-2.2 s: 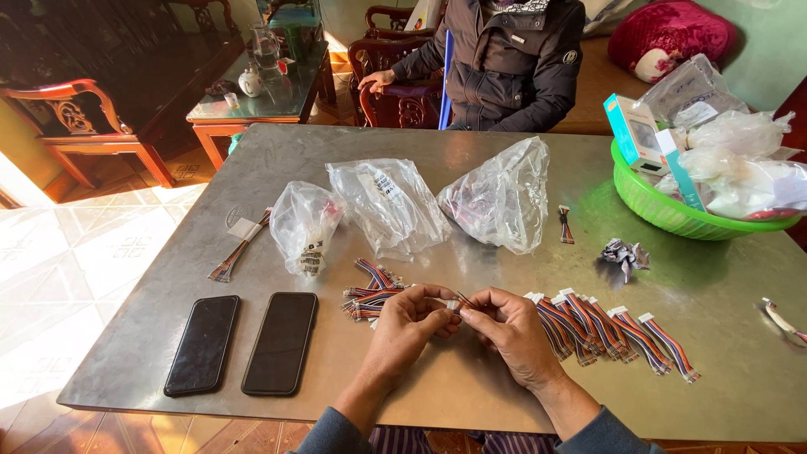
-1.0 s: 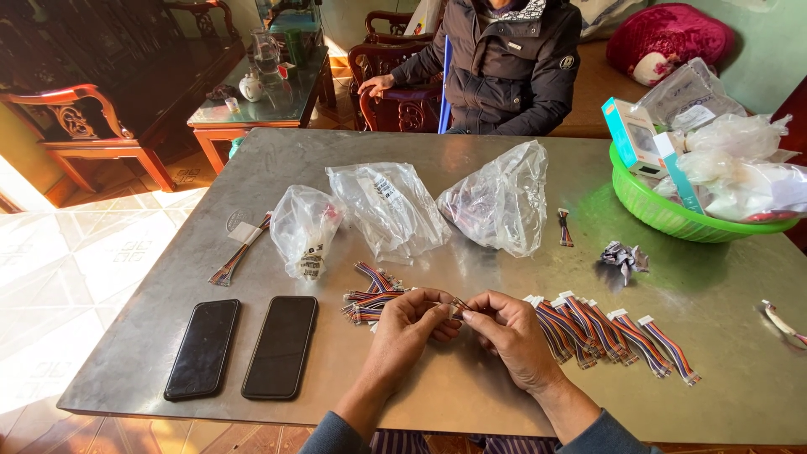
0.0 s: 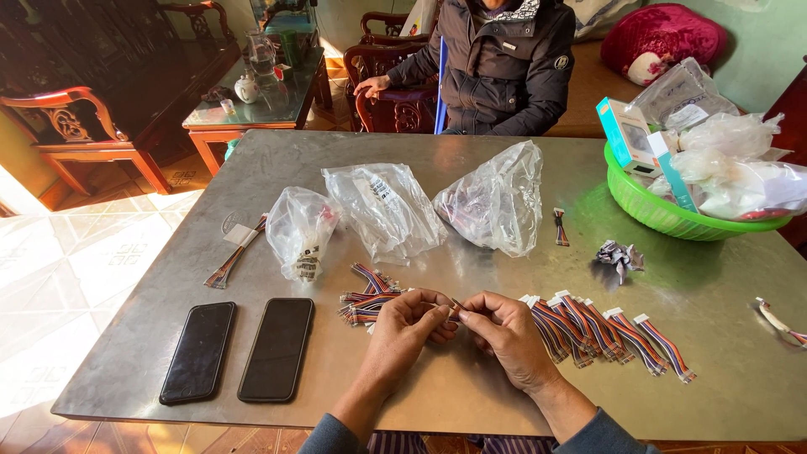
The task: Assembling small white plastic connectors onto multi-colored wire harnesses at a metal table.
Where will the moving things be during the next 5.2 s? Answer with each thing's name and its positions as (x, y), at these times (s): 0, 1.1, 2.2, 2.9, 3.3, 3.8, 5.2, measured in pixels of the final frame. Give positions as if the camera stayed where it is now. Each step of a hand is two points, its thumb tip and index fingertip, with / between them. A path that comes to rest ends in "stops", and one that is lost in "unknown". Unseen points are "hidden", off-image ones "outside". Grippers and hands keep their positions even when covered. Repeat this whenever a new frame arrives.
right hand: (460, 313)/(455, 323) (459, 315)/(458, 323) (463, 313)/(462, 318) (470, 316)/(472, 324) (470, 317)/(472, 326) (468, 315)/(469, 322) (465, 313)/(463, 319)

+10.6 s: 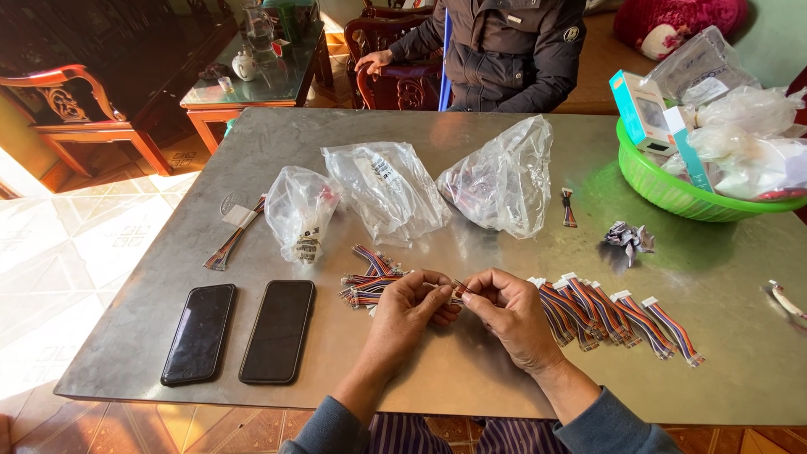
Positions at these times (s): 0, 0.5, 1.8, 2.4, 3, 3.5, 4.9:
left hand: (450, 286)/(454, 289) (452, 289)/(457, 291) (456, 303)/(457, 281) (456, 304)/(458, 282) (453, 302)/(457, 279) stops

